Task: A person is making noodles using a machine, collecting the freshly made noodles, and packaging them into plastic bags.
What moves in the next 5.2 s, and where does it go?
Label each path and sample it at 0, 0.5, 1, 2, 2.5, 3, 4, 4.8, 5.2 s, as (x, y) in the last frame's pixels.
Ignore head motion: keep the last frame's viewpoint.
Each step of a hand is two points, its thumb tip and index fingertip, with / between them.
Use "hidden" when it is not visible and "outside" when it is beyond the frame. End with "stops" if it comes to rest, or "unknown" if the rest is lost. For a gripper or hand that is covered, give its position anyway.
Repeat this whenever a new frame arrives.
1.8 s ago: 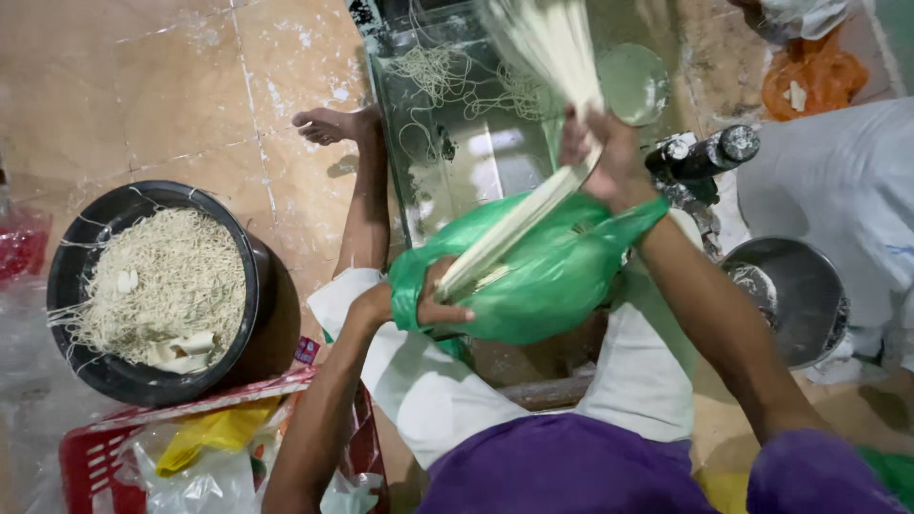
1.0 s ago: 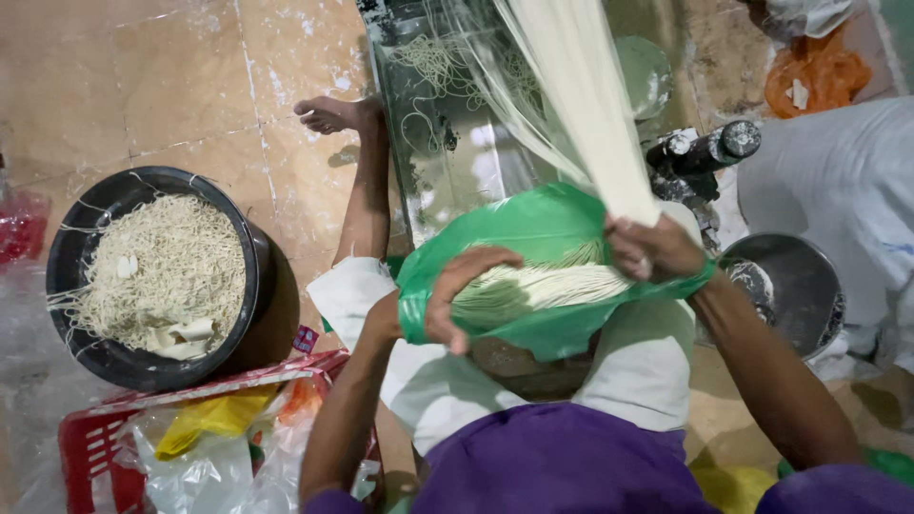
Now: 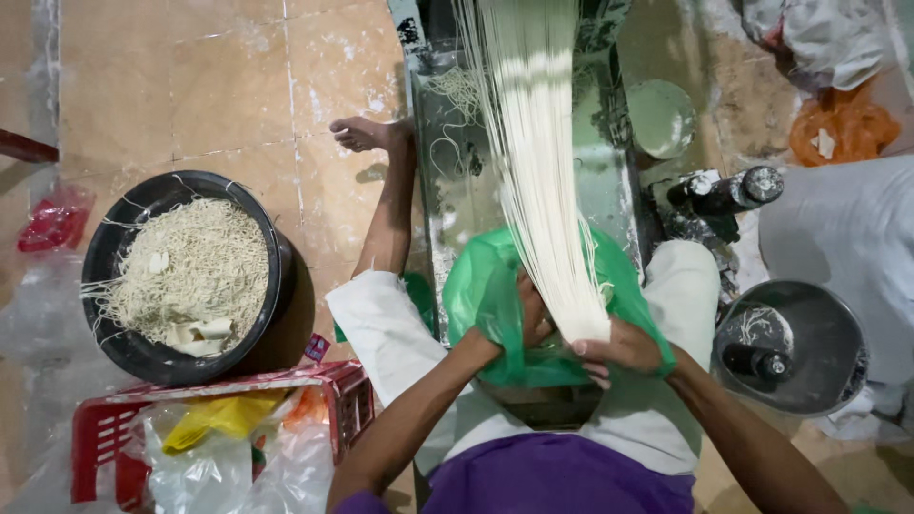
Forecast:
green plastic bag: (536, 307) (528, 301) (553, 295) (551, 282) (749, 348) (893, 395) (869, 341) stops
bundle of long noodle strands: (571, 293) (585, 302) (546, 248) (528, 221) (784, 302) (772, 415) (839, 327) (852, 331) (886, 368)
loose pile of noodles: hidden hidden hidden hidden (620, 153) (581, 200) (599, 209) (595, 230) (540, 216)
left hand: (559, 333)/(568, 292) (580, 242)/(633, 284) (454, 215)/(475, 194) (518, 340)/(525, 341) (713, 282)/(685, 278) (674, 418)/(678, 420) (718, 390)/(716, 374) (722, 462)/(708, 459) (722, 294)/(744, 247)
right hand: (571, 351)/(592, 376) (573, 341)/(556, 354) (646, 256)/(644, 279) (565, 313)/(543, 304) unknown

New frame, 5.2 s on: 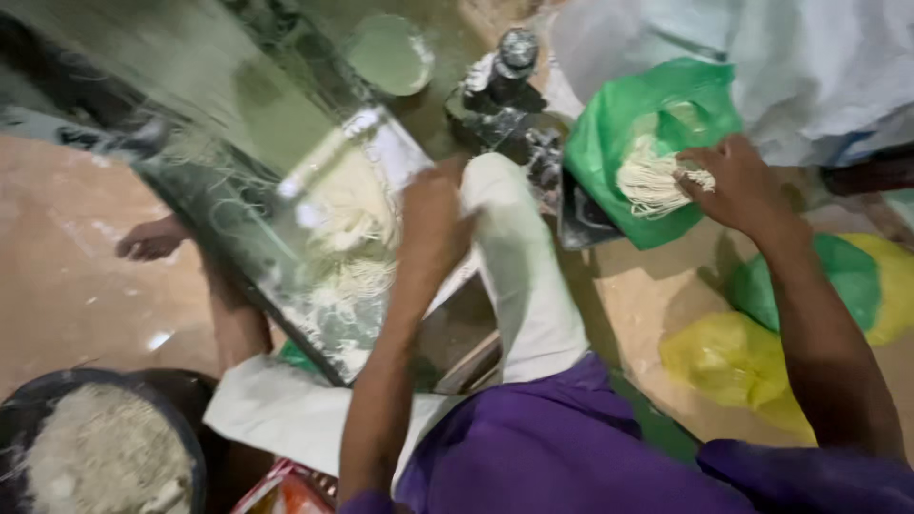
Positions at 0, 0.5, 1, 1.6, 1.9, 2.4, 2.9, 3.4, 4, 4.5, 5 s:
green plastic bag: (653, 147) (659, 162) (656, 154) (683, 170) (571, 203) (395, 303) (402, 281) (389, 296) (368, 302) (374, 297) (356, 312)
bundle of long noodle strands: (657, 178) (691, 125) (657, 127) (690, 142) (466, 244) (347, 346) (351, 321) (348, 315) hidden hidden hidden
left hand: (484, 218)/(472, 167) (658, 46)/(657, 65) (631, 72)/(631, 66) (657, 68)/(629, 107) (286, 245)/(392, 293) (235, 439)/(251, 408) (291, 391)/(158, 393) (346, 353)/(347, 328) (351, 346)/(336, 333) (355, 336)/(336, 333) (353, 337)/(338, 323)
right hand: (684, 186)/(683, 162) (696, 139)/(687, 96) (610, 212)/(621, 213) (830, 221)/(801, 182) unknown

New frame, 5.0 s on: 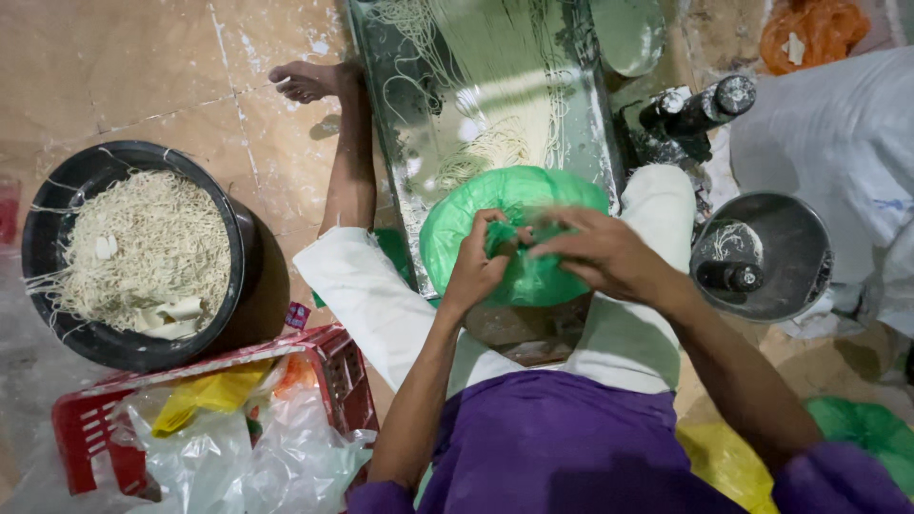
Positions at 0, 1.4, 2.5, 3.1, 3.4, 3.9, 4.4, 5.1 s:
left hand: (511, 252)/(506, 232) (528, 277)/(522, 276) (449, 266)/(429, 282) (515, 254)/(477, 211) (518, 246)/(459, 193) (520, 257)/(501, 193) (517, 248)/(489, 237) (528, 256)/(523, 259)
right hand: (557, 271)/(530, 258) (567, 257)/(547, 260) (585, 258)/(588, 271) (547, 260)/(545, 220) (539, 264)/(526, 256) (544, 250)/(521, 245) (525, 243)/(521, 239) (507, 216)/(507, 203)

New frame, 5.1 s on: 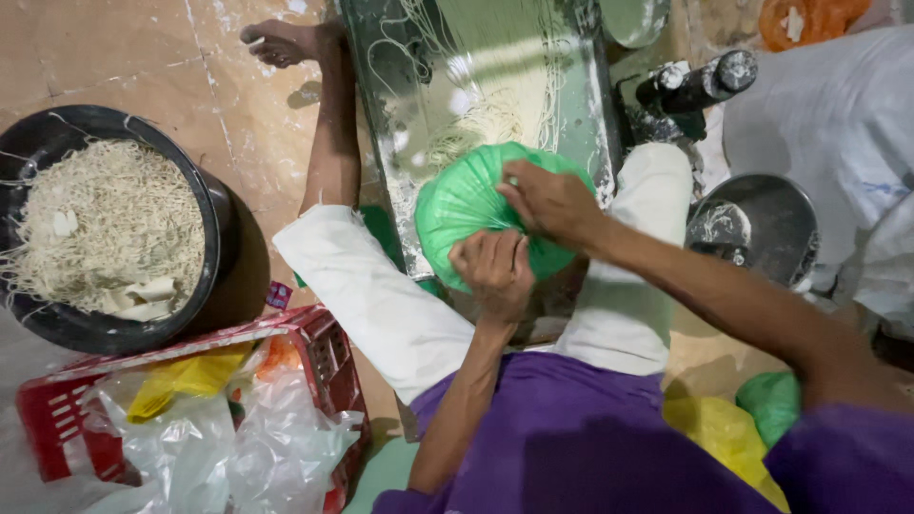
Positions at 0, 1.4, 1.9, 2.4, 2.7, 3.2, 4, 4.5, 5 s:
green plastic bag: (500, 211) (719, 151) hidden hidden hidden hidden hidden hidden hidden
loose pile of noodles: (488, 119) (488, 119) (488, 119) (488, 119) (488, 119) (474, 156) (466, 119) (466, 119) (471, 146)
left hand: (528, 243)/(522, 246) (446, 284)/(448, 285) (470, 233)/(470, 227) (469, 259)/(469, 252) (392, 299)/(396, 287) (409, 213)/(406, 193) (386, 203)/(391, 200) (384, 205)/(385, 203) (396, 196)/(402, 192)
right hand: (505, 200)/(506, 186) (810, 212)/(857, 201) unknown

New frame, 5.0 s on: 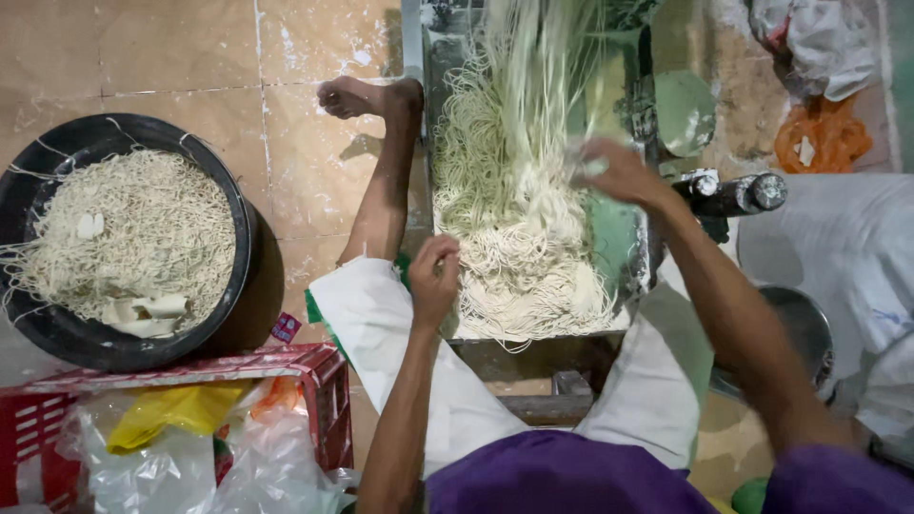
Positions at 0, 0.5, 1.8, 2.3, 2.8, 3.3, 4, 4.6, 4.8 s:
green plastic bag: hidden hidden (315, 298) (372, 323) (446, 236) (548, 263) (584, 249) (721, 290) (755, 298)
loose pile of noodles: (521, 214) (559, 203) (700, 246) stops
left hand: (455, 258)/(463, 256) (506, 166)/(477, 147) (340, 121)/(329, 116) (464, 327)/(456, 328) (476, 266)/(431, 209) (571, 342)/(588, 280) (416, 316)/(456, 284) (618, 300)/(611, 297) (597, 332)/(596, 309)
right hand: (573, 192)/(581, 171) (629, 132)/(662, 98) (602, 362)/(594, 353) (492, 331)/(489, 305) (591, 316)/(604, 273) (568, 309)/(578, 271) (671, 285)/(666, 298) (776, 319)/(772, 327) (866, 301)/(860, 280)

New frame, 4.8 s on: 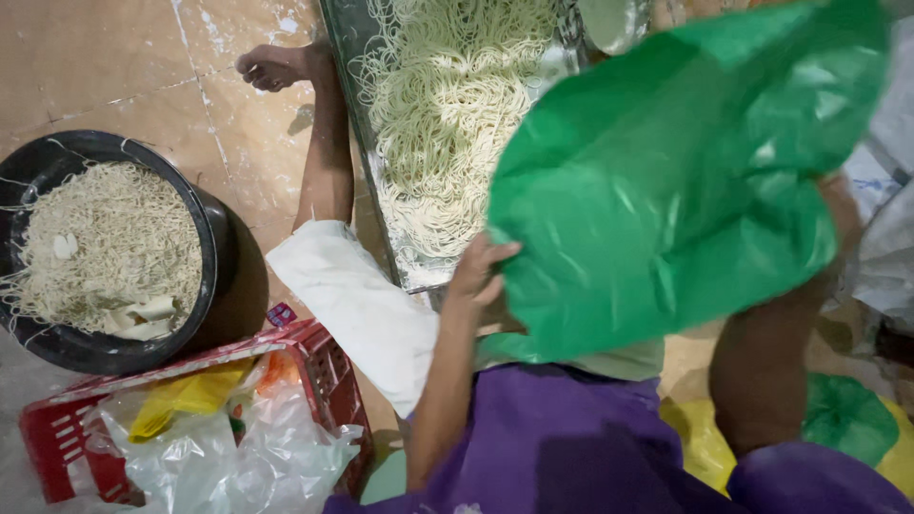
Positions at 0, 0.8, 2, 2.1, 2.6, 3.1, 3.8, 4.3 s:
green plastic bag: (678, 186) (494, 234) (510, 227) (511, 227) (519, 229) (510, 219) (505, 218) (465, 214)
left hand: (523, 251)/(526, 230) (495, 244)/(495, 233) (491, 242)/(506, 241) (503, 254)/(510, 247) (528, 269)/(525, 259) (506, 256)/(511, 258) (444, 241)/(434, 232) (520, 251)/(526, 207)
right hand: (797, 166)/(792, 145) (514, 266)/(521, 203) (546, 244)/(541, 225) (550, 240)/(544, 222) (554, 236)/(550, 218) (552, 228)/(559, 229) (582, 211)/(577, 206) (526, 225)/(534, 175)

